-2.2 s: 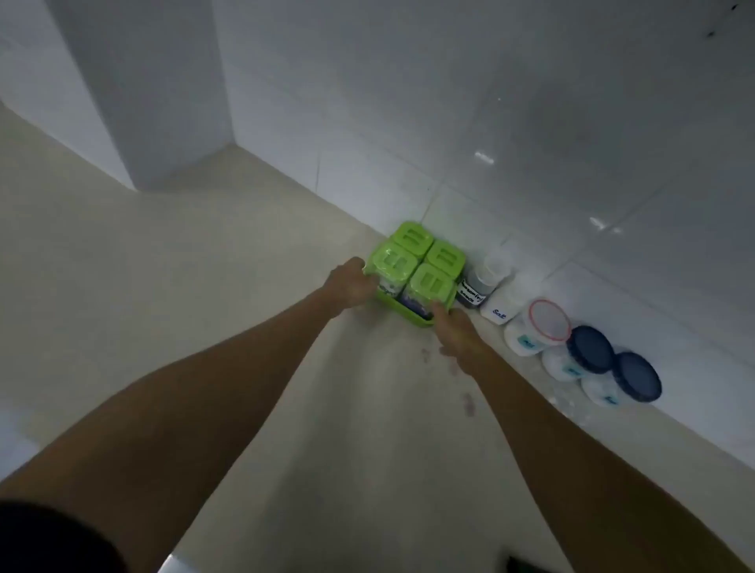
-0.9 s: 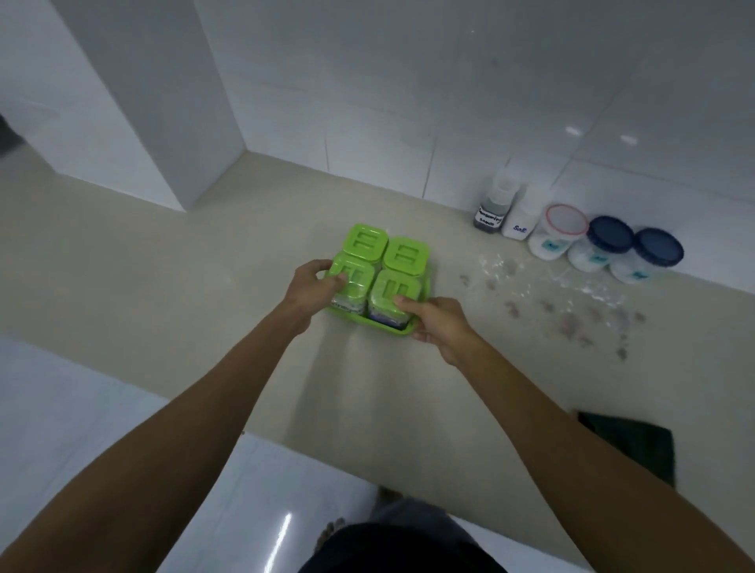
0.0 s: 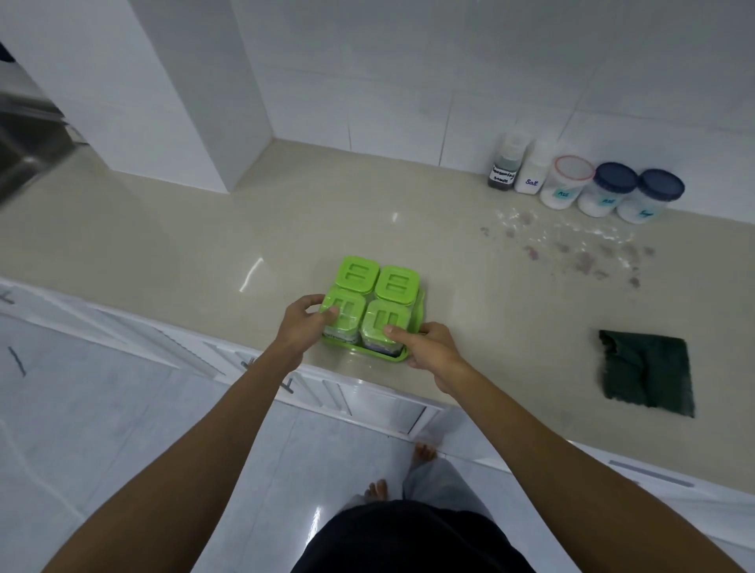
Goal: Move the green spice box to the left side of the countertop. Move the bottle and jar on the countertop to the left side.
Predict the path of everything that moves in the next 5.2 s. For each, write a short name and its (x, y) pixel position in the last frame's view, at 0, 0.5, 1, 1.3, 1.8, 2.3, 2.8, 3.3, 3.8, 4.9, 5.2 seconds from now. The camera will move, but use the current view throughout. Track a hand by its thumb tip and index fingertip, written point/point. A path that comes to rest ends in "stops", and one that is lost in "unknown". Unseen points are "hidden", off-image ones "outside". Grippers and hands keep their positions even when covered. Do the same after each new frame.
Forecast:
green spice box: (373, 310) (368, 313) (372, 336) stops
small bottle with dark contents: (507, 163) (507, 163) (507, 163) (507, 163) (507, 163) (507, 163) (516, 169) (513, 171) (500, 168) (399, 229) (394, 229)
small white salt bottle: (534, 169) (534, 169) (534, 169) (534, 169) (534, 169) (534, 169) (534, 171) (534, 173) (526, 175) (424, 233) (419, 231)
left hand: (338, 309)/(332, 301) (333, 316)/(326, 310) (338, 303)/(325, 296) (411, 254)/(406, 243) (526, 182)/(521, 178) (520, 148)/(519, 145) (527, 150)/(527, 131) (523, 163)/(521, 139) (502, 149)/(502, 130) (400, 212)/(396, 187) (395, 214)/(393, 190)
right hand: (385, 328)/(397, 337) (378, 332)/(395, 339) (408, 324)/(420, 332) (457, 288)/(461, 295) (553, 218)/(552, 222) (556, 159)/(560, 155) (541, 159)/(554, 140) (543, 156)/(556, 136) (533, 154)/(542, 138) (418, 220)/(426, 198) (414, 223)/(422, 200)

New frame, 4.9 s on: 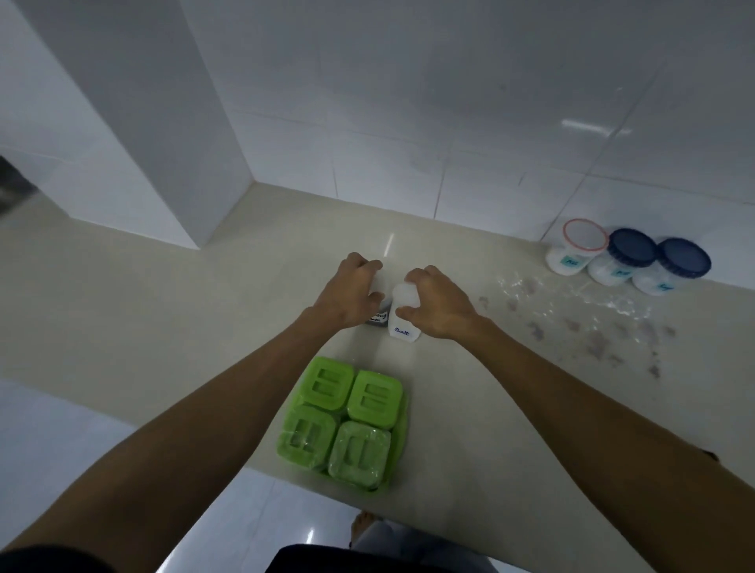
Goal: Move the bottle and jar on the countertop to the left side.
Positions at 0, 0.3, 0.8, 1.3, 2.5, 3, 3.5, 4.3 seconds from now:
small bottle with dark contents: (379, 304) (372, 304) (373, 304) (373, 304) (365, 296) stops
jar with red-rimmed lid: (577, 246) (577, 246) (577, 246) (577, 246) (577, 246) (577, 246) (576, 249) (542, 266)
jar with blue lid: (623, 255) (623, 255) (623, 255) (623, 255) (623, 255) (623, 255) (607, 259) (589, 272)
left hand: (377, 295)/(374, 262) (371, 297)/(370, 265) (370, 295)/(371, 264) (373, 300)/(370, 266) (546, 315)/(543, 293) (585, 272)/(578, 244) (601, 259)/(579, 220) (570, 272)/(536, 230)
right hand: (397, 307)/(407, 278) (392, 310)/(403, 279) (392, 307)/(404, 280) (393, 309)/(404, 278) (563, 327)/(572, 301) (629, 287)/(643, 267) (612, 263)/(638, 243) (596, 281)/(617, 250)

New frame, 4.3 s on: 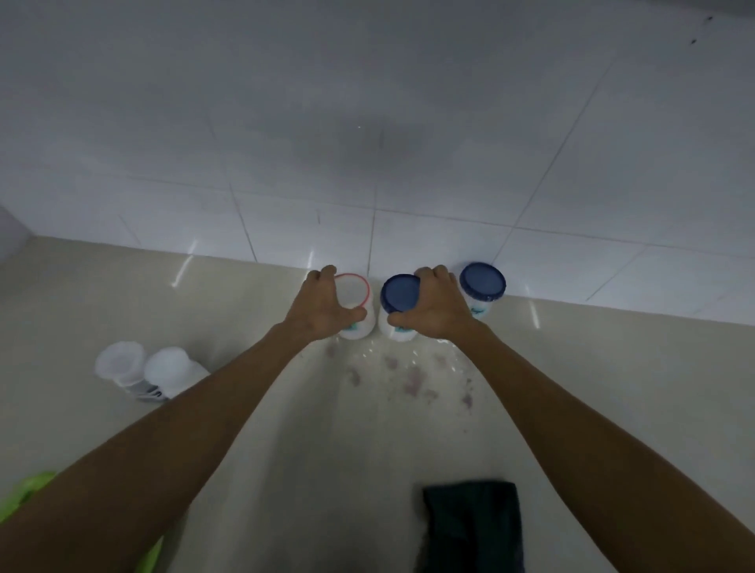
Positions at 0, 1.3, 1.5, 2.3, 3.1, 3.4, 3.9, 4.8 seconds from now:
jar with red-rimmed lid: (353, 305) (127, 433) (113, 433) (101, 429) (83, 428) stops
jar with blue lid: (401, 306) (187, 430) (168, 438) (158, 435) (151, 437) stops
jar with blue lid: (480, 289) (480, 289) (480, 289) (480, 289) (480, 289) (480, 289) (480, 289) (461, 295)
left hand: (365, 313)/(334, 269) (108, 479)/(99, 415) (90, 478)/(82, 415) (67, 484)/(79, 412) (179, 421)/(178, 377) (317, 407)/(316, 364) (451, 358)/(445, 328) (427, 329)/(421, 306)
right hand: (390, 320)/(415, 282) (146, 476)/(195, 397) (123, 481)/(170, 400) (102, 474)/(150, 409) (209, 429)/(233, 395) (329, 415)/(344, 391) (465, 352)/(472, 347) (451, 305)/(474, 268)

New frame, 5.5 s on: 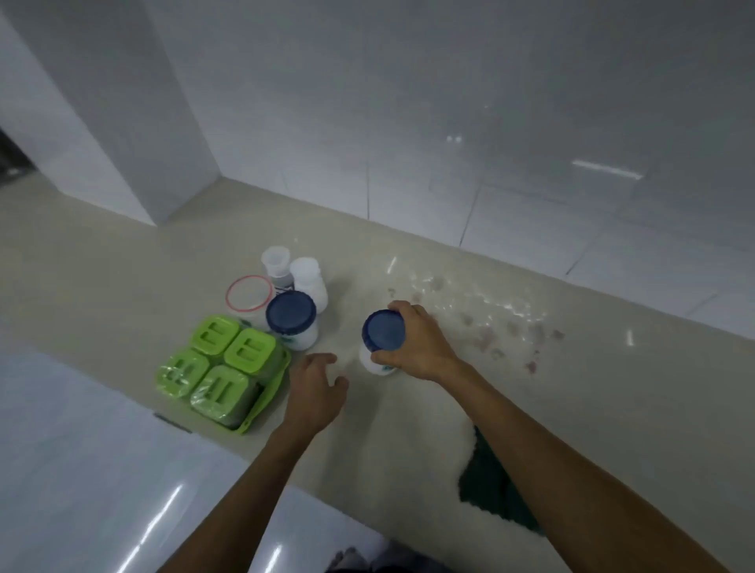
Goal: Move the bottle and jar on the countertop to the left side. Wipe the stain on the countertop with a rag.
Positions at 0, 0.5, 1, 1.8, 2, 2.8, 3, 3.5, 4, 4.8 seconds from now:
jar with blue lid: (383, 341) (302, 366) (296, 365) stops
dark green rag: (493, 487) (493, 487) (493, 487) (497, 471) (502, 442) (500, 370) (501, 370) (522, 326) (523, 341) (469, 282)
left hand: (342, 384)/(334, 364) (292, 435)/(288, 411) (313, 431)/(311, 402) (412, 388)/(398, 354) (411, 361)/(395, 332) (411, 356)/(396, 330) (409, 356)/(395, 330) (407, 349)/(391, 323) (408, 346)/(390, 320) (408, 341)/(392, 317)
right hand: (371, 359)/(389, 307) (288, 391)/(304, 339) (310, 388)/(322, 342) (475, 451)/(490, 424) (494, 418)/(499, 398) (498, 371)/(504, 359) (500, 367)/(498, 354) (525, 324)/(527, 318) (532, 337)/(527, 333) (465, 275)/(465, 266)

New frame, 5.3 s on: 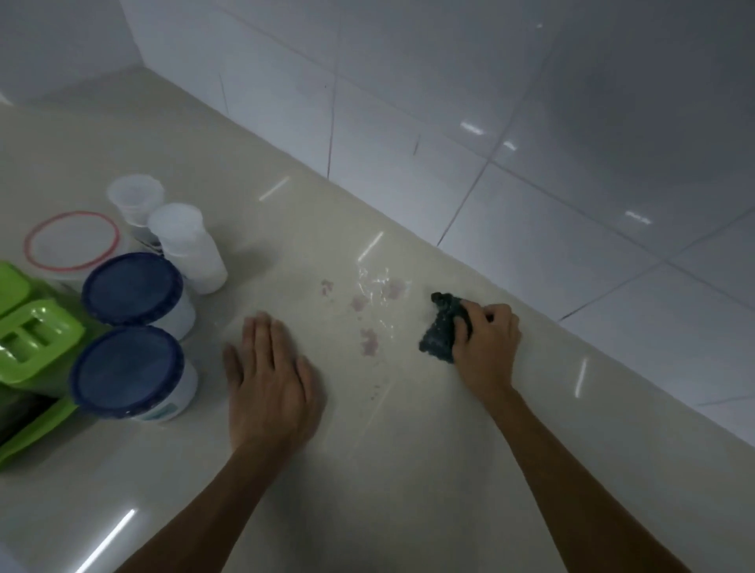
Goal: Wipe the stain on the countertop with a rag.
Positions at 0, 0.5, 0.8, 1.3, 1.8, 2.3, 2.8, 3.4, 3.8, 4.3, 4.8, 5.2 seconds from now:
dark green rag: (458, 327) (397, 336) (375, 261) (411, 323) (404, 372) (382, 439) (393, 416) (289, 310) (325, 389) (289, 407) (264, 431) (407, 504)
left hand: (297, 360)/(269, 324) (301, 357)/(275, 322) (298, 354)/(272, 320) (292, 356)/(267, 322) (294, 356)/(268, 323) (293, 360)/(267, 326) (270, 432)/(258, 386) (249, 446)/(237, 397) (239, 443)/(225, 398) (222, 483)/(208, 432) (186, 515)/(171, 458) (190, 522)/(170, 467)
right hand: (463, 326)/(466, 313) (400, 334)/(395, 321) (372, 251)/(370, 244) (412, 318)/(414, 312) (407, 372)/(408, 360) (370, 439)/(370, 419) (389, 417)/(391, 405) (282, 309)/(282, 300) (335, 396)/(324, 379) (292, 414)/(282, 396) (269, 442)/(264, 410) (414, 512)/(408, 482)

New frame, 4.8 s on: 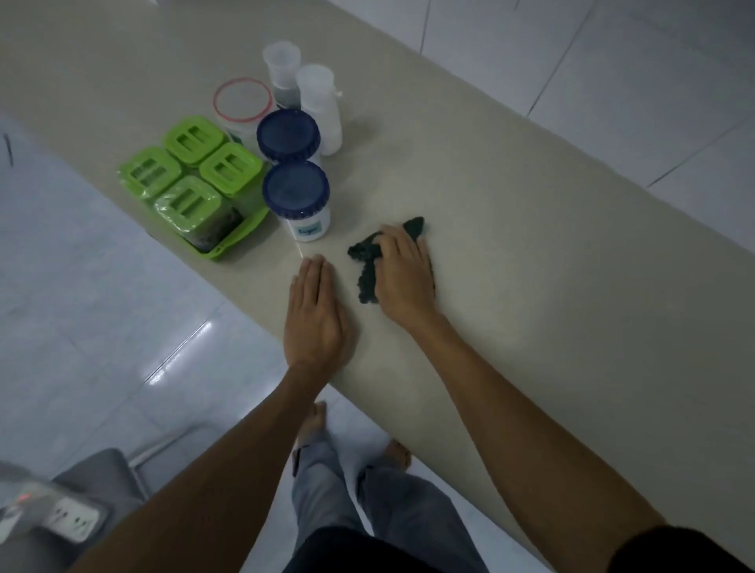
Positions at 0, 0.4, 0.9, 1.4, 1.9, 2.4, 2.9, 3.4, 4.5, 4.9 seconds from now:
dark green rag: (382, 258) (491, 318) (541, 385) (503, 302) (589, 296) (490, 401) (515, 346) (587, 492) (501, 441) (508, 449)
left hand: (334, 301)/(322, 265) (339, 303)/(322, 270) (418, 286)/(403, 253) (427, 279)/(417, 246) (428, 278)/(420, 245) (421, 279)/(412, 244) (426, 284)/(417, 248) (445, 364)/(459, 332) stops
right hand: (386, 265)/(381, 244) (497, 321)/(492, 306) (545, 390)/(536, 371) (502, 307)/(503, 285) (589, 299)/(593, 280) (479, 421)/(490, 389) (505, 364)/(522, 335) (580, 504)/(603, 476) (487, 421)/(519, 403) (492, 425)/(514, 402)

